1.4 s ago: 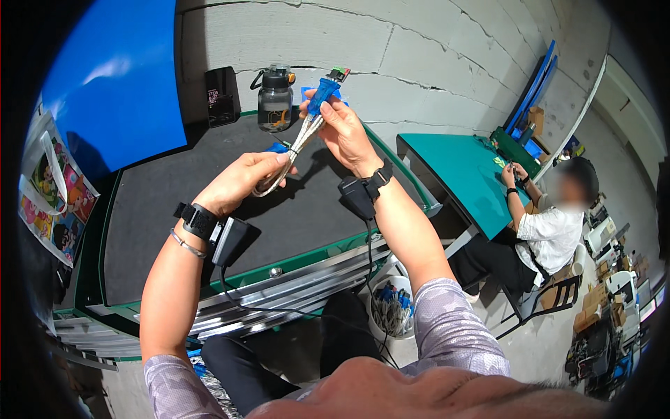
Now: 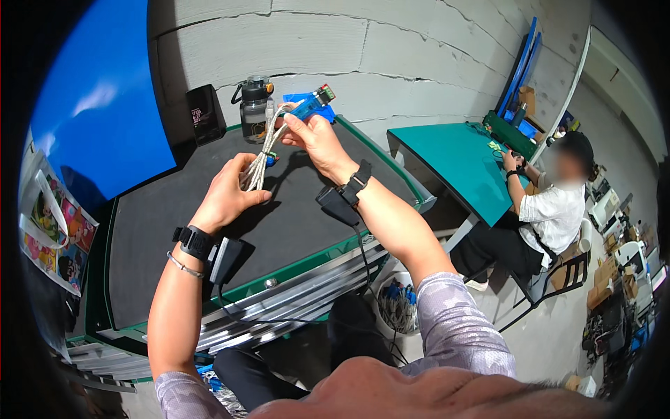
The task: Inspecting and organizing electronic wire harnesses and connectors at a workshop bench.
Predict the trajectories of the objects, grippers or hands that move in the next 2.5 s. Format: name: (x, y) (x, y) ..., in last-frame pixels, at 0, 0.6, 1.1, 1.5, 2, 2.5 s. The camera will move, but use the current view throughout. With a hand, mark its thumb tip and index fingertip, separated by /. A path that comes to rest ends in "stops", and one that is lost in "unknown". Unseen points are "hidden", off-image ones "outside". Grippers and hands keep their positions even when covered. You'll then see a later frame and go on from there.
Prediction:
coiled white cable with blue adapter: (274, 136) (267, 141) (277, 133) (289, 140) (279, 154) (277, 163)
coiled silvery cable with blue adapter: (268, 160) (268, 160) (268, 160) (268, 160) (224, 170) (255, 160)
left hand: (267, 195)/(256, 164) (255, 190)/(250, 157) (268, 179)/(264, 153) (238, 186)/(229, 163) (227, 185)/(217, 162) (257, 164)/(266, 158)
right hand: (288, 116)/(279, 113) (287, 117)/(277, 123) (290, 119)/(276, 110) (297, 114)/(284, 116) (284, 124)/(268, 128) (280, 133)/(271, 132)

